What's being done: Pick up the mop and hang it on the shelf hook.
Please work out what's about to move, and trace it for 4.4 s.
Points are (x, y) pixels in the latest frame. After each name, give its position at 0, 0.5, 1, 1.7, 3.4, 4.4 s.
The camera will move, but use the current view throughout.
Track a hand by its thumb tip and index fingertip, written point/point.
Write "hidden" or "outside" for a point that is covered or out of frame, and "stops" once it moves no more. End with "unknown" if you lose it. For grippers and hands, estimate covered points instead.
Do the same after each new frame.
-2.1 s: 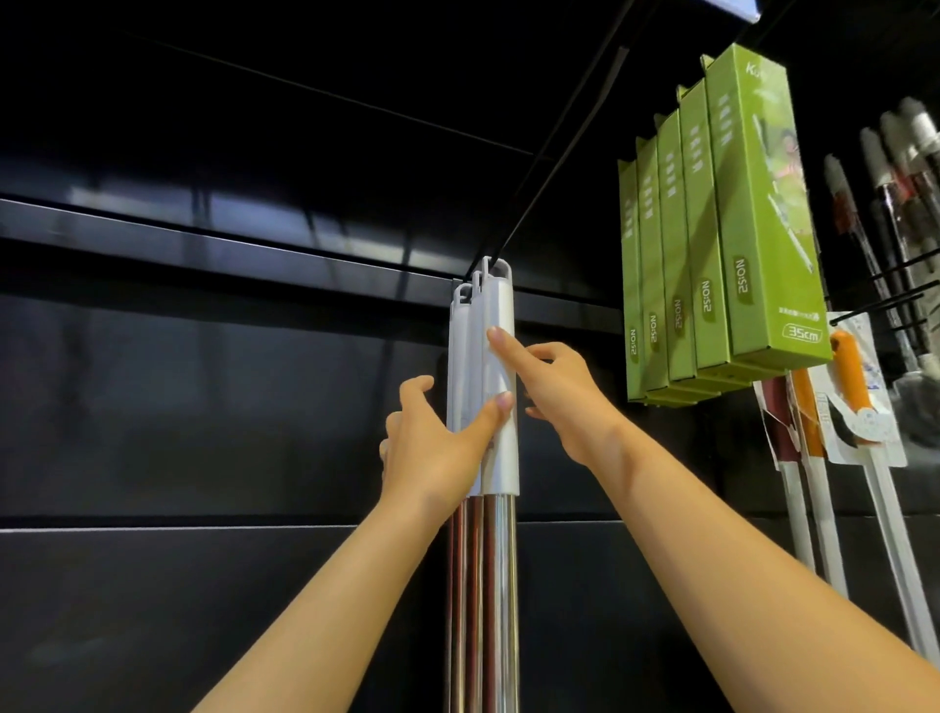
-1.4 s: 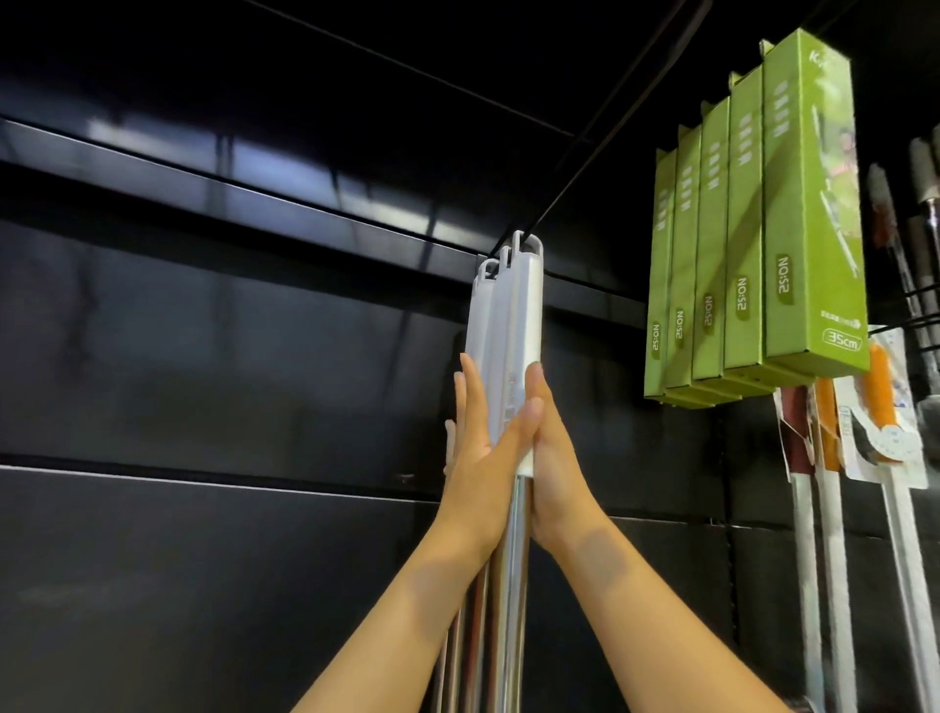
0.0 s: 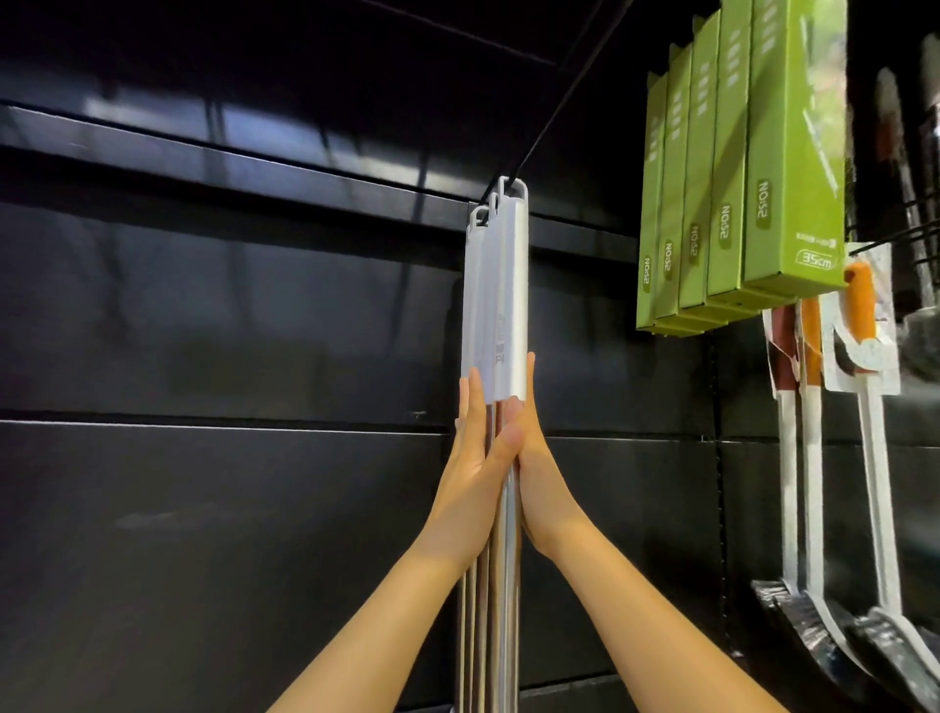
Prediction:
bunch of white mops with steel poles: (496, 588) (493, 693) outside outside outside outside
right hand: (506, 404)/(509, 367) (519, 496)/(497, 487) (521, 535)/(514, 499) (525, 571)/(543, 510) outside outside

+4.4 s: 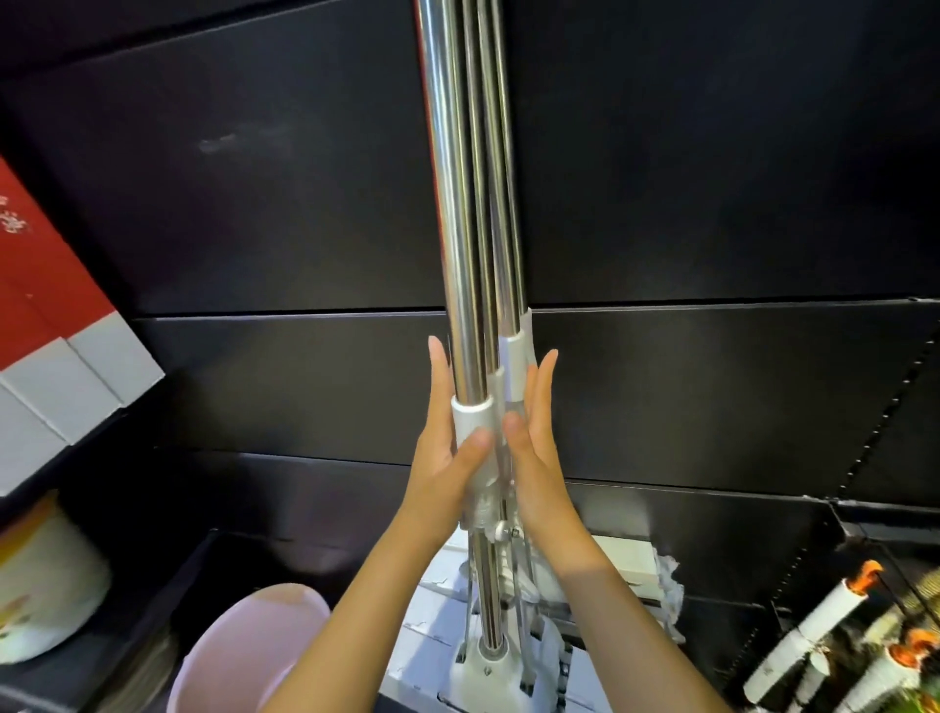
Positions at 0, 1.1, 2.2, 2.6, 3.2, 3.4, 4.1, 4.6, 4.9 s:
bunch of white mops with steel poles: (474, 338) (428, 324) (413, 330) (417, 332) (421, 357) (429, 354) (519, 365) (537, 361) (527, 362)
left hand: (501, 407)/(432, 337) (512, 434)/(537, 359) (494, 394)/(437, 305) (497, 399)/(446, 314) (470, 558)/(421, 503) (425, 613)/(386, 580) (416, 666)/(386, 629) (438, 614)/(417, 586) (443, 611)/(424, 583)
right hand: (502, 406)/(550, 351) (523, 430)/(532, 409) (509, 387)/(502, 377) (509, 400)/(506, 383) (632, 599)/(648, 581) (636, 678)/(656, 658) (615, 706)/(656, 671) (612, 657)/(671, 637) (604, 651)/(653, 626)

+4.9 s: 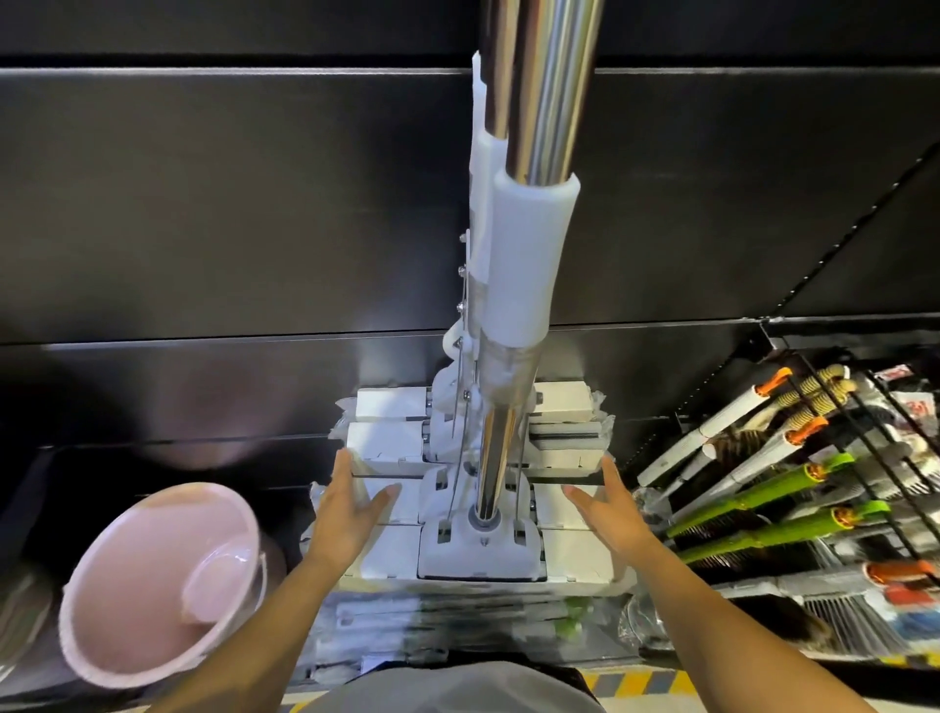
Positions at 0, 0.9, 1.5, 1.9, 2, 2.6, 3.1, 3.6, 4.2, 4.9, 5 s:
bunch of white mops with steel poles: (535, 147) (525, 145) (525, 145) (525, 145) (525, 145) (582, 139) (595, 140) (581, 133) (504, 127) stops
left hand: (398, 485)/(371, 461) (373, 572)/(318, 541) (296, 708)/(239, 664) (249, 664)/(209, 609) (259, 622)/(221, 574) (375, 443)/(341, 411) (374, 438)/(350, 401) (378, 438)/(352, 411) (345, 635)/(304, 584) outside outside
right hand: (564, 485)/(602, 454) (597, 512)/(617, 489) (561, 649)/(624, 623) (572, 649)/(632, 631) (588, 607)/(646, 594) (574, 438)/(603, 413) (561, 428)/(578, 409) (567, 426)/(604, 414) (576, 592)/(633, 563) outside outside/(277, 709)

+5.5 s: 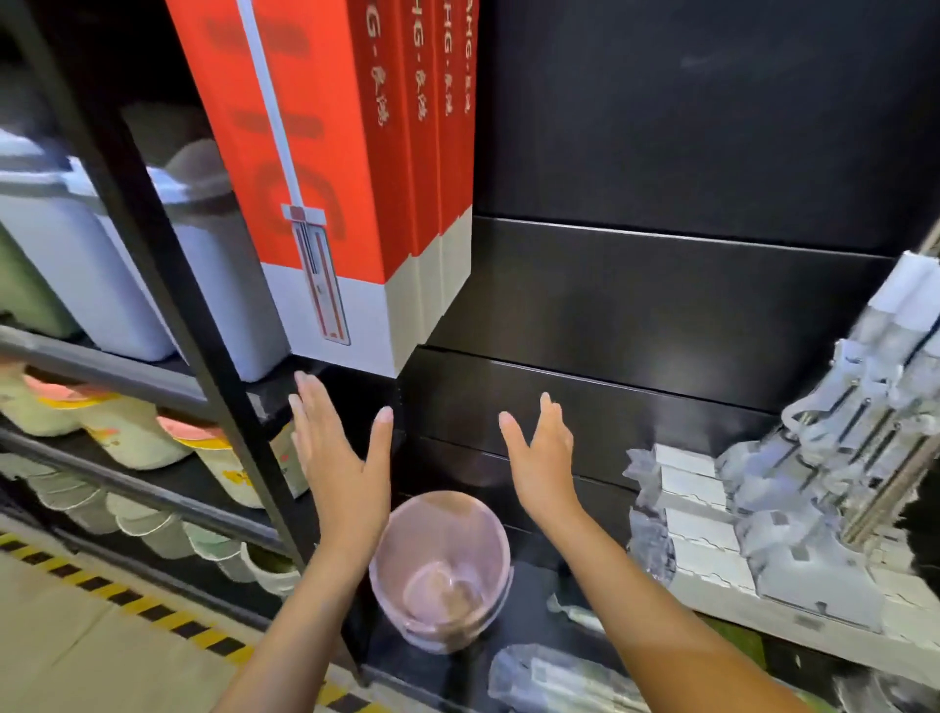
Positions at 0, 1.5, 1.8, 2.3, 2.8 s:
row of tall red and white boxes: (374, 118) (363, 63) stops
left hand: (382, 401)/(303, 365) (377, 213)/(292, 155) (384, 216)/(297, 154) (384, 220)/(298, 163) (385, 222)/(299, 165)
right hand: (502, 407)/(540, 383) (429, 195)/(449, 186) (455, 173)/(472, 175) (447, 169)/(464, 171) (436, 173)/(458, 174)

